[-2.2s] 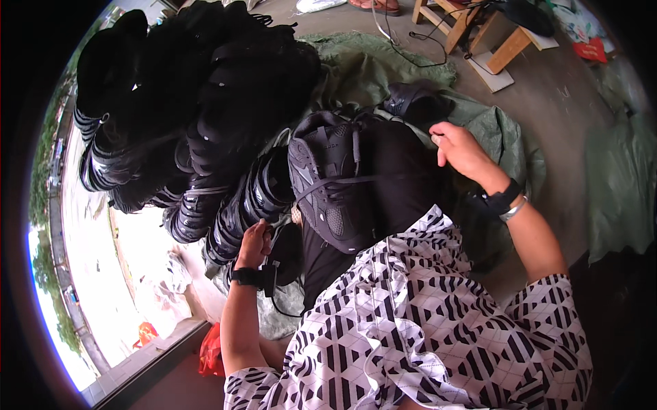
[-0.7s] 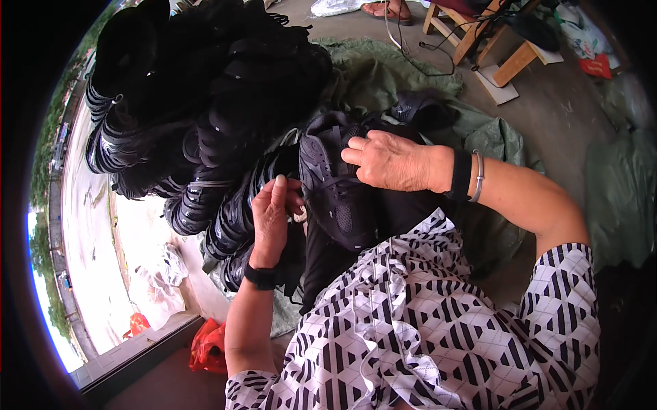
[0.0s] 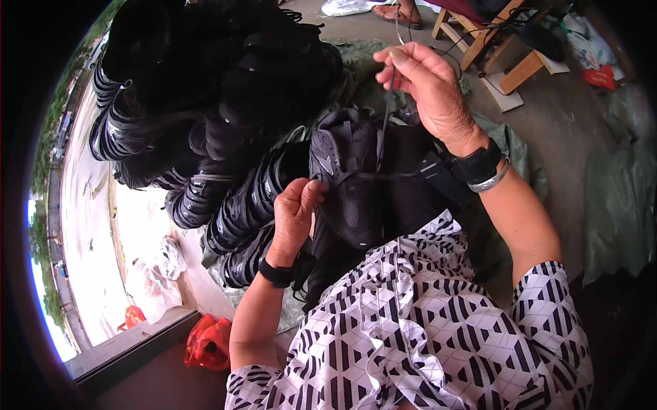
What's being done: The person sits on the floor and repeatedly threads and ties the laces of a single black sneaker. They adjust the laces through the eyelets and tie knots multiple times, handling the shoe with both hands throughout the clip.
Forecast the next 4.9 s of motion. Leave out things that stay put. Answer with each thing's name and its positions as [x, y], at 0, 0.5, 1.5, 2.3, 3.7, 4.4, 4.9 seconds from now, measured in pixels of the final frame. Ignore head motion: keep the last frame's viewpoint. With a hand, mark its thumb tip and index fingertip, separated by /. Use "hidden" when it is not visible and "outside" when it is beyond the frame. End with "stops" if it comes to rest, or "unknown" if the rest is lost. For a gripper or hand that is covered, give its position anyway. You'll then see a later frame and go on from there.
black shoelace: [359, 175] [358, 176] [360, 166] [350, 172] [348, 175] [363, 170] [375, 162]
left hand: [313, 183]/[321, 188] [327, 179]/[330, 188] [327, 179]/[324, 169] [336, 155]/[335, 150] [326, 165]/[327, 163] [341, 166]/[348, 160] [361, 170]/[365, 159]
right hand: [390, 59]/[381, 69] [397, 138]/[387, 142] [377, 155]/[368, 154] [381, 149]/[370, 148] [382, 149]/[374, 151] [391, 137]/[383, 132] [382, 127]/[380, 126]

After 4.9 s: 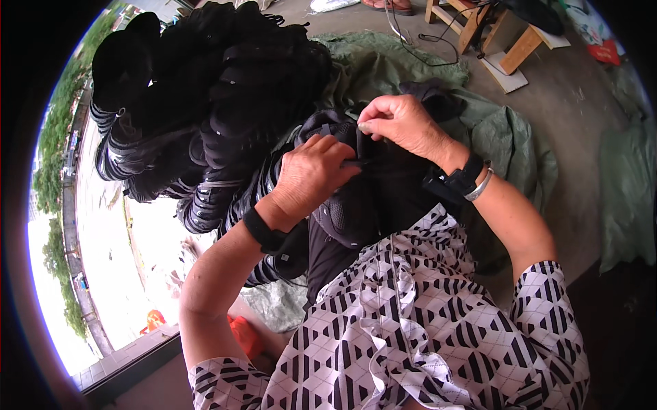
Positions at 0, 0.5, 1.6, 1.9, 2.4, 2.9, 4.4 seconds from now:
black sneaker: [341, 184] [330, 174] [338, 179] [341, 179] [333, 178] [329, 179] [339, 176]
black shoelace: [359, 161] [344, 172] [338, 173] [339, 172] [330, 171] [315, 176] [345, 164]
left hand: [347, 170]/[349, 159] [380, 227]/[388, 218] [322, 168]/[322, 166] [324, 168]/[324, 166] [317, 174]/[313, 177] [251, 165]/[276, 158] [242, 184]/[246, 173]
right hand: [363, 124]/[361, 123] [354, 151]/[356, 150] [354, 154]/[353, 153] [348, 156]/[346, 157] [352, 139]/[366, 141] [360, 172]/[369, 169] [512, 111]/[503, 114]

